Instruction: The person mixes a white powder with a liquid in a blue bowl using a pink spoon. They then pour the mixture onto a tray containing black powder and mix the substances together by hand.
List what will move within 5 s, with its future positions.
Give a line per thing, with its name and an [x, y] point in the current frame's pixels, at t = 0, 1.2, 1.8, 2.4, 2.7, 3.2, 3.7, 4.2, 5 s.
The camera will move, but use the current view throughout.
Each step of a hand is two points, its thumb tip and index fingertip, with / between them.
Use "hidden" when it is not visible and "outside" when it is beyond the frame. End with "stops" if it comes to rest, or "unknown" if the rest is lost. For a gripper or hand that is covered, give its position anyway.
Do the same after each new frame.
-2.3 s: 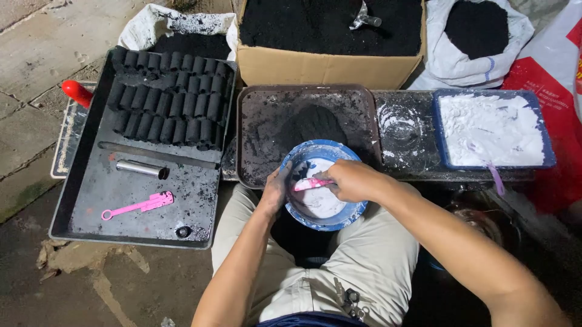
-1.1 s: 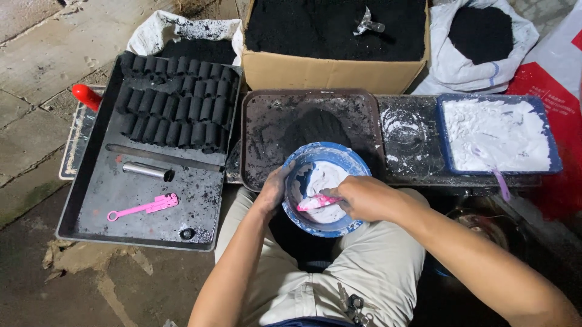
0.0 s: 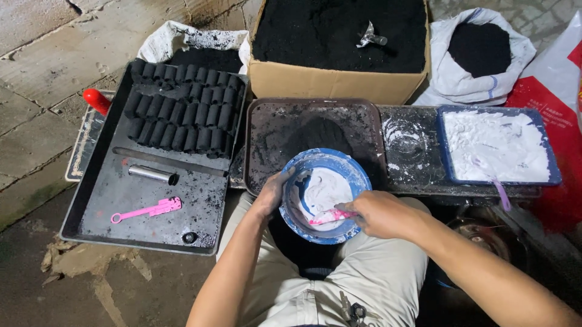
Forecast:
round blue bowl: [325, 195] [315, 187] [316, 186] [318, 186] [319, 185] [317, 185] [314, 181] [311, 181] [310, 178]
pink spoon coated in white paste: [334, 215] [334, 171] [335, 160] [338, 161] [340, 163] [339, 168] [339, 169] [338, 173] [337, 177]
left hand: [299, 169]/[306, 172] [291, 171]/[294, 167] [291, 180]/[297, 182] [290, 183]/[296, 186] [291, 182]/[297, 184] [291, 181]/[299, 183] [289, 180]/[296, 179] [286, 178]/[292, 178] [285, 176]/[292, 173]
right hand: [355, 225]/[358, 224] [353, 179]/[350, 173] [352, 167]/[352, 171] [357, 166]/[366, 176] [361, 169]/[368, 178] [362, 177]/[367, 183] [361, 179]/[365, 184] [360, 183]/[361, 185] [357, 185]/[362, 190]

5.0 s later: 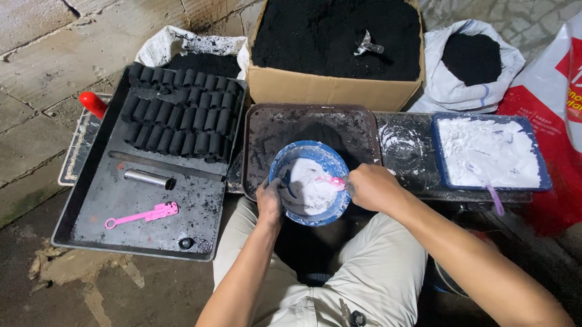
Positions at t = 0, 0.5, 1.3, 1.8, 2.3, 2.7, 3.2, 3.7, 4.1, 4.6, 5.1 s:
pink spoon coated in white paste: [336, 182] [333, 177] [333, 193] [331, 196] [332, 190] [332, 181] [330, 192] [328, 192] [323, 192] [319, 193] [313, 191]
left hand: [285, 181]/[291, 177] [282, 179]/[285, 175] [283, 184]/[288, 181] [282, 185]/[285, 182] [282, 187]/[283, 184] [285, 182]/[290, 180] [291, 186]/[292, 183] [283, 188]/[285, 185] [277, 191]/[281, 186] [281, 185]/[285, 179] [280, 187]/[283, 185]
right hand: [356, 189]/[361, 195] [351, 183]/[354, 188] [346, 199]/[351, 201] [341, 204]/[346, 203] [345, 199]/[353, 201] [346, 186]/[354, 190] [347, 199]/[351, 198] [341, 196]/[346, 198] [338, 196]/[342, 196] [332, 195]/[338, 194] [325, 192]/[328, 192]

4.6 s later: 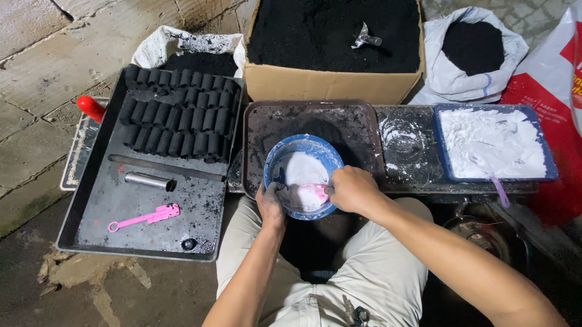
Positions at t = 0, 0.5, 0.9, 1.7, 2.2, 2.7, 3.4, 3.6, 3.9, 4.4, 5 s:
pink spoon coated in white paste: [319, 190] [313, 189] [308, 188] [299, 184] [297, 181] [300, 178] [332, 161] [320, 153] [319, 151] [305, 161] [321, 152]
left hand: [281, 183]/[285, 177] [280, 185]/[283, 183] [279, 186]/[282, 185] [286, 185]/[285, 187] [285, 186]/[284, 188] [286, 188]/[285, 190] [272, 186]/[274, 187] [275, 186]/[277, 188] [278, 181]/[283, 183] [287, 165]/[294, 172] [288, 161]/[293, 169]
right hand: [333, 192]/[338, 191] [325, 189]/[329, 189] [322, 191]/[324, 188] [315, 187]/[316, 186] [312, 181]/[313, 183] [316, 181]/[317, 179] [344, 167]/[343, 161] [338, 166]/[335, 159] [337, 161]/[333, 156] [323, 168]/[322, 166] [345, 162]/[342, 161]

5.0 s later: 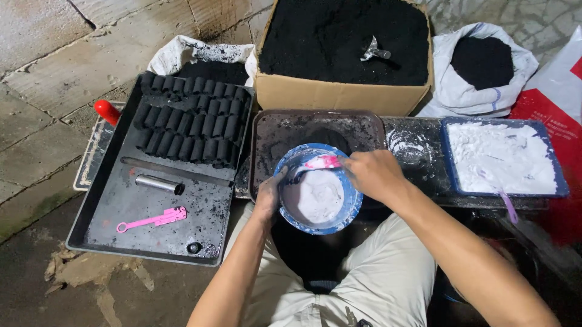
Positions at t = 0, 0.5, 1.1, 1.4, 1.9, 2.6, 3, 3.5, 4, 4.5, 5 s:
pink spoon coated in white paste: [327, 162] [324, 164] [312, 179] [326, 161] [327, 165] [333, 181] [334, 185] [334, 186] [329, 171] [336, 176] [345, 177]
left hand: [294, 169]/[299, 177] [301, 171]/[303, 178] [301, 166]/[303, 176] [287, 172]/[292, 177] [294, 175]/[302, 184] [302, 176]/[307, 182] [297, 181]/[304, 186] [301, 182]/[303, 187] [298, 183]/[297, 184] [299, 185]/[298, 184] [296, 178]/[294, 176]
right hand: [351, 172]/[348, 171] [344, 174]/[341, 171] [332, 185]/[332, 184] [348, 169]/[345, 167] [344, 177]/[352, 178] [349, 189]/[361, 192] [349, 193]/[356, 195] [352, 194]/[360, 197] [348, 178]/[349, 178] [355, 183]/[360, 188] [366, 190]/[368, 190]

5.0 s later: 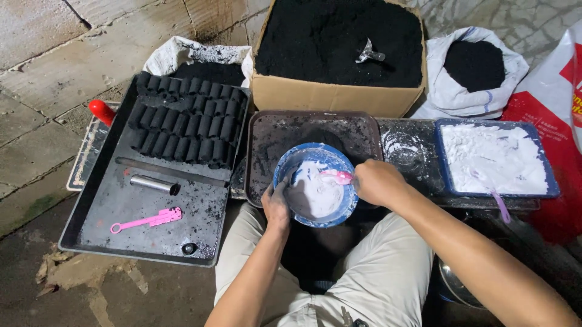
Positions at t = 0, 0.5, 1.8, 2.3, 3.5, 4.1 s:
pink spoon coated in white paste: [341, 176] [343, 182] [335, 194] [331, 195] [330, 192] [335, 187]
right hand: [362, 189]/[364, 190] [362, 191]/[364, 194] [344, 197]/[349, 199] [341, 199]/[343, 197] [345, 204]/[349, 205] [352, 200]/[358, 202]

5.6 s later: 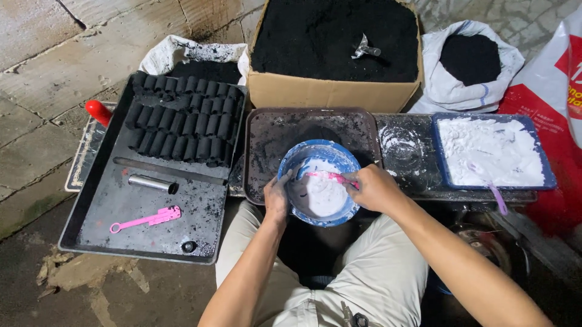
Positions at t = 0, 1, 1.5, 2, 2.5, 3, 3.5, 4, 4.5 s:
round blue bowl: [319, 183] [318, 185] [317, 183] [318, 183] [321, 189] [324, 193] [321, 186] [321, 187] [324, 191]
pink spoon coated in white paste: [333, 177] [331, 188] [331, 193] [332, 197] [327, 169] [320, 172] [318, 195] [333, 164] [334, 177]
right hand: [348, 191]/[345, 185] [349, 197]/[349, 191] [347, 203]/[352, 204] [350, 206]/[354, 206] [349, 179]/[343, 174] [342, 181]/[342, 179] [343, 197]/[342, 198] [352, 176]/[356, 178] [350, 193]/[359, 196]

